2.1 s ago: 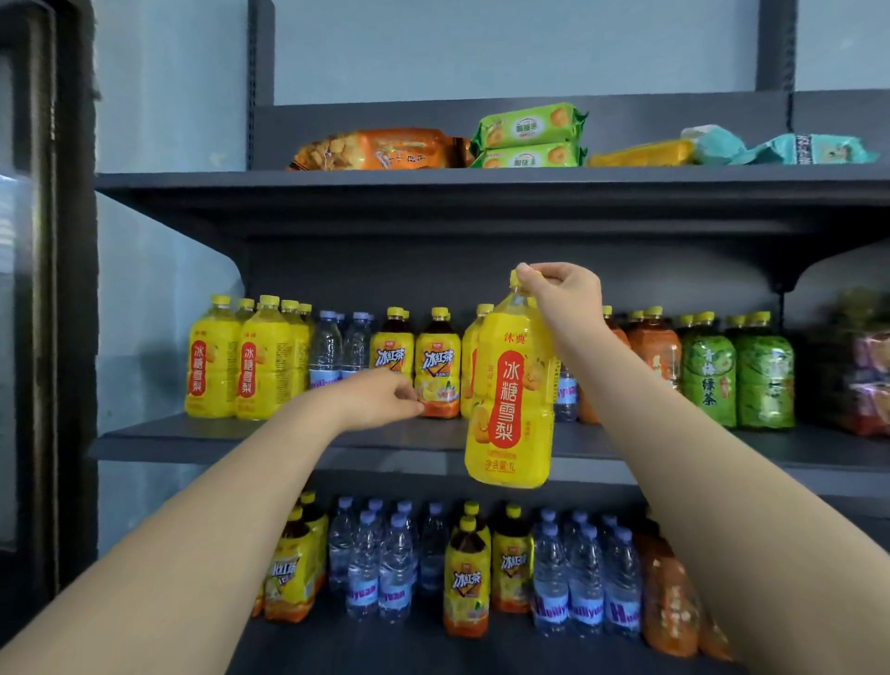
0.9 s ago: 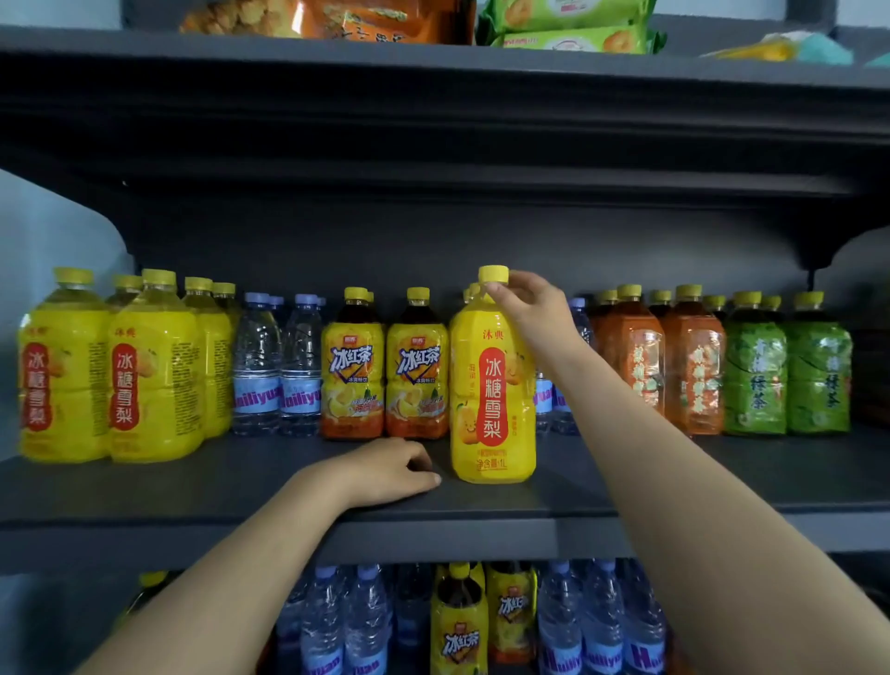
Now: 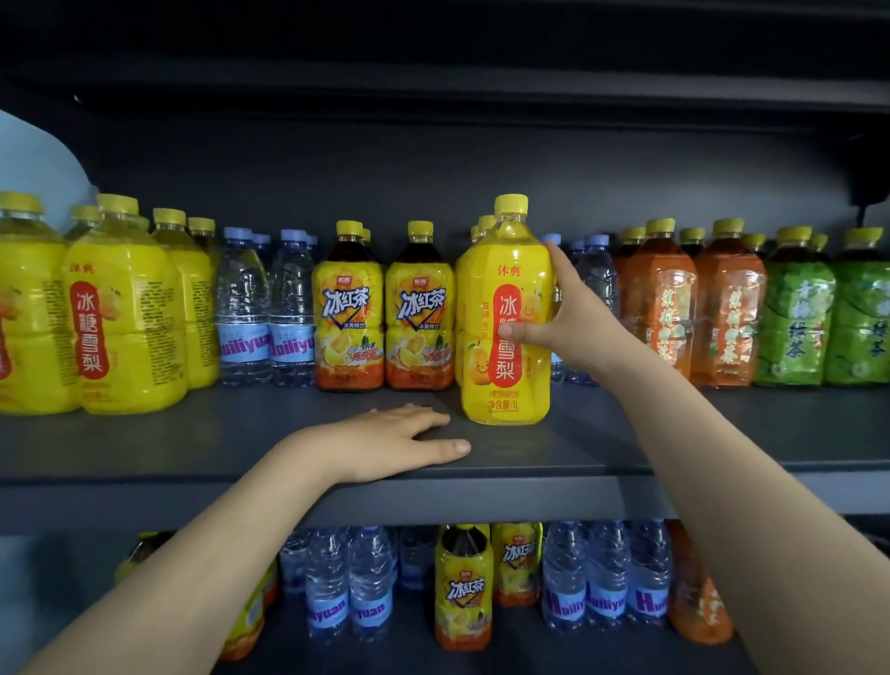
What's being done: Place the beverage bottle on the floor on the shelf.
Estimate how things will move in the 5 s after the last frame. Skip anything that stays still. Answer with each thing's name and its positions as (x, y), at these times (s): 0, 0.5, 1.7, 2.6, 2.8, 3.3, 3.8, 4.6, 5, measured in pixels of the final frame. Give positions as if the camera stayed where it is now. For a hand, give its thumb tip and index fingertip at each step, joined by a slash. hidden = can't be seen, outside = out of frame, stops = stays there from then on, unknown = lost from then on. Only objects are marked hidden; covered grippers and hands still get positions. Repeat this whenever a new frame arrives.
left hand: (468, 442)/(460, 413) (469, 446)/(461, 413) (470, 440)/(456, 417) (510, 523)/(464, 516) (622, 663)/(545, 637) outside unknown
right hand: (497, 329)/(544, 239) (490, 326)/(531, 245) (487, 327)/(520, 301) (704, 476)/(683, 423) (797, 553)/(752, 491) outside outside outside outside

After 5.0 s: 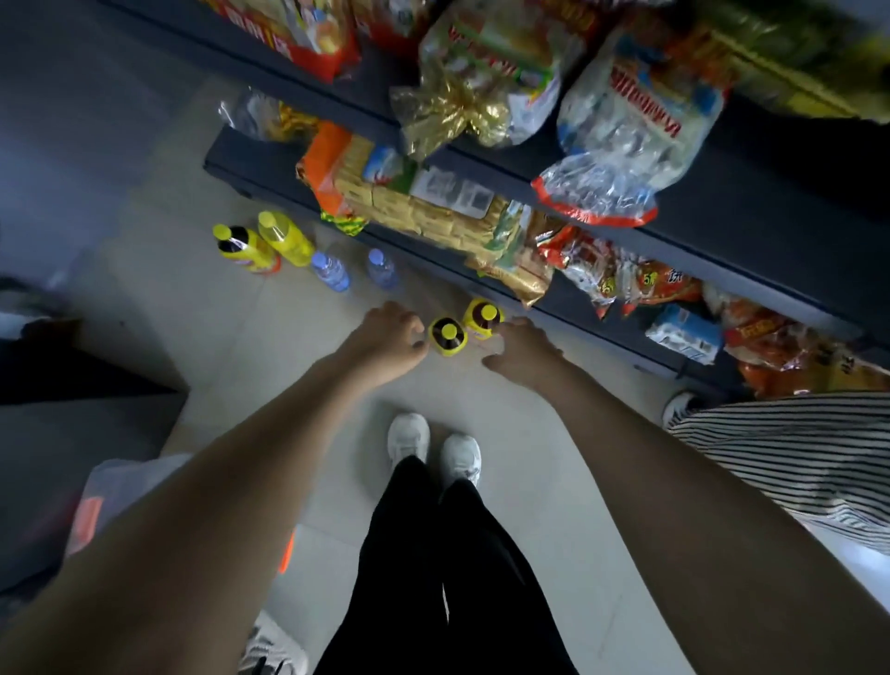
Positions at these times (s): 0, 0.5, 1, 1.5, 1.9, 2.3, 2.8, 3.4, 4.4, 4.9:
iced tea bottle with yellow label: (446, 335) (446, 335) (446, 335) (444, 334) (443, 334) (448, 321) (408, 250) hidden hidden hidden
left hand: (421, 339)/(418, 325) (408, 344)/(405, 328) (411, 339)/(408, 327) (403, 340)/(400, 329) (401, 340)/(398, 328) (377, 329)/(373, 314) (291, 261)/(298, 237) unknown
right hand: (480, 361)/(490, 335) (457, 359)/(467, 338) (433, 337)/(449, 331) (441, 335)/(450, 324) (442, 330)/(453, 318) (447, 315)/(461, 297) (421, 186)/(462, 150) unknown

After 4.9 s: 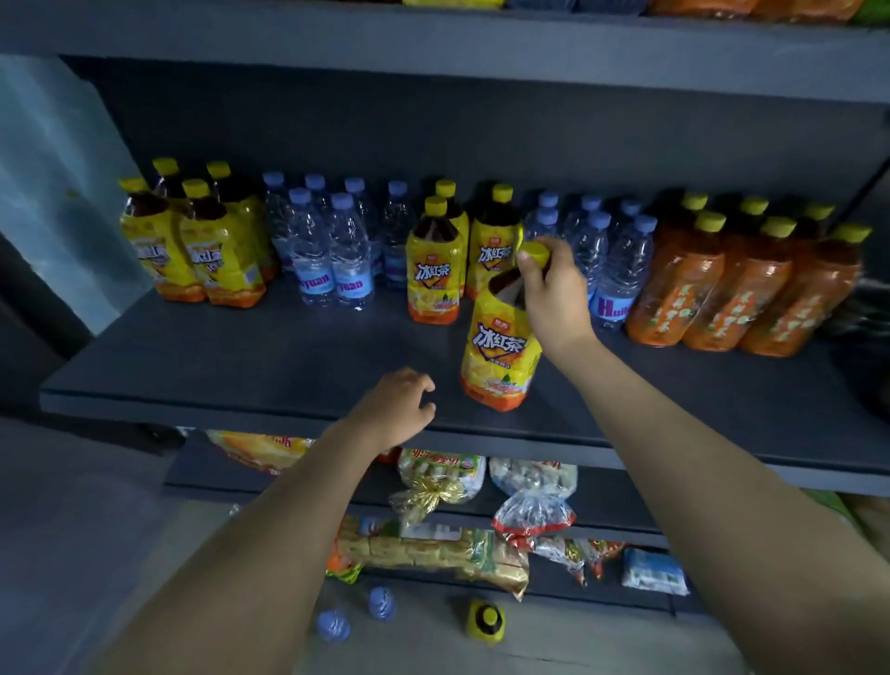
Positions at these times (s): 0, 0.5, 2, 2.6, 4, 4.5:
iced tea bottle with yellow label: (505, 334) (498, 311) (494, 268) (495, 265) (486, 276) (486, 276)
left hand: (433, 400)/(431, 383) (436, 393)/(437, 376) (440, 399)/(443, 369) (441, 402)/(441, 372) (348, 337)/(339, 324) (372, 529)/(353, 501)
right hand: (526, 251)/(537, 238) (510, 246)/(522, 242) (482, 300)/(528, 245) (484, 298)/(533, 243) (512, 359)/(530, 337) (552, 496)/(560, 429)

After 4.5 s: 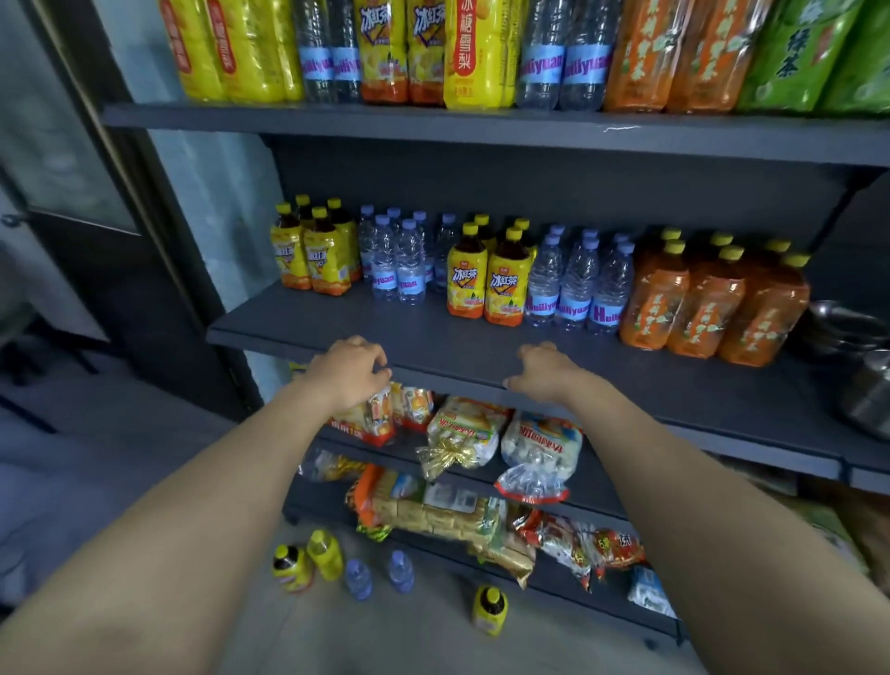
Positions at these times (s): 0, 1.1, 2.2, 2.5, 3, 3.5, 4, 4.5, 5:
iced tea bottle with yellow ICE label: (489, 610) (489, 610) (489, 610) (489, 610) (487, 608) (488, 623) (483, 539) (491, 460) (525, 355)
left hand: (390, 369)/(383, 363) (413, 542)/(411, 530) (449, 601)/(447, 597) (453, 610)/(452, 607) (448, 619)/(446, 616) (438, 634)/(436, 627) (408, 553)/(405, 545) (365, 448)/(368, 439) (406, 331)/(403, 315)
right hand: (502, 383)/(520, 355) (495, 571)/(503, 539) (496, 616)/(503, 597) (485, 604)/(496, 586) (486, 604)/(498, 592) (487, 612)/(500, 600) (480, 512)/(498, 501) (497, 383)/(529, 370) (536, 232)/(555, 226)

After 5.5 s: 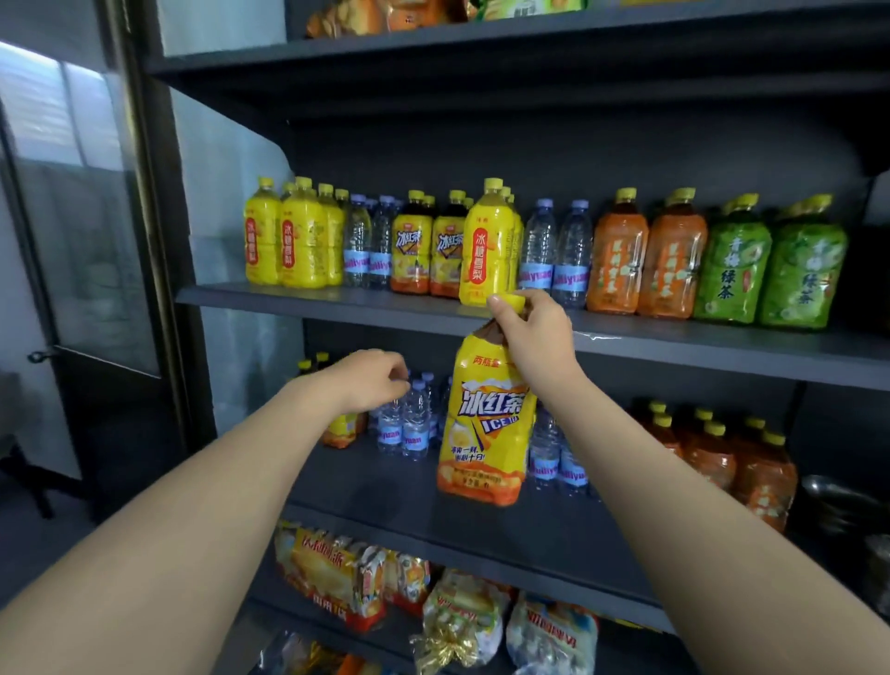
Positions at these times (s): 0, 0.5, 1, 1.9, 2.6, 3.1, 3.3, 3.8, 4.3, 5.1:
iced tea bottle with yellow ICE label: (489, 406) (407, 275) (404, 244) (396, 248) stops
left hand: (406, 382)/(403, 375) (361, 296)/(363, 294) (362, 281)/(365, 281) (371, 294)/(375, 293) (345, 302)/(365, 293) (330, 308)/(365, 293) (334, 311)/(365, 294) (336, 308)/(365, 295) (332, 306)/(364, 295) (342, 298)/(343, 299)
right hand: (494, 290)/(505, 295) (417, 169)/(434, 186) (407, 146)/(420, 172) (388, 184)/(409, 189) (382, 266)/(412, 238) (390, 268)/(419, 250) (390, 268)/(420, 248) (387, 267)/(418, 246) (385, 268)/(415, 250) (387, 291)/(410, 271)

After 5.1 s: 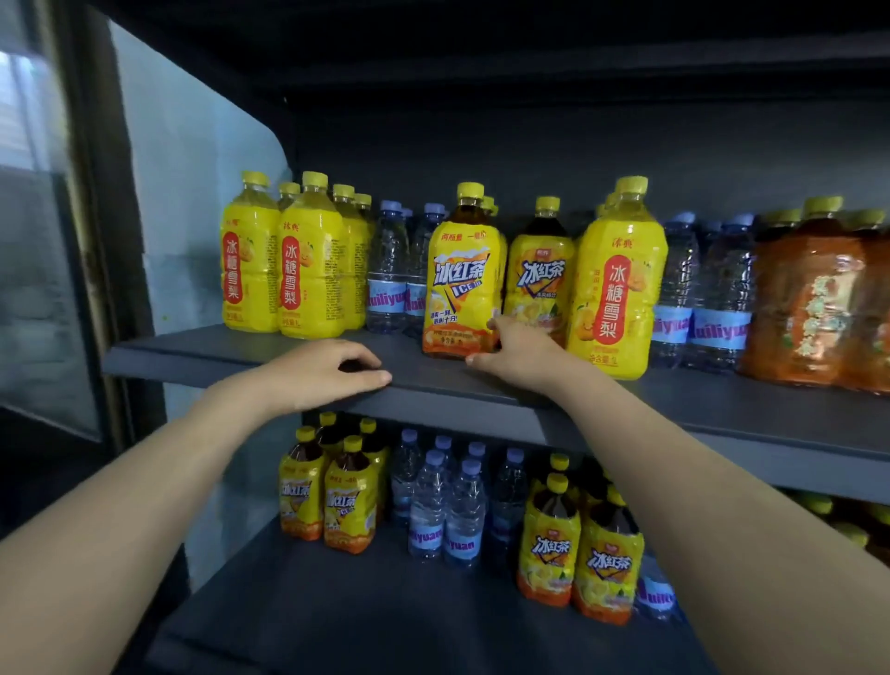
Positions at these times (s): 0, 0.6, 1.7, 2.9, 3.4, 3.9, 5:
left hand: (394, 374)/(390, 369) (87, 458)/(54, 464) outside outside outside outside outside
right hand: (463, 356)/(490, 319) (257, 381)/(291, 334) outside outside outside outside outside

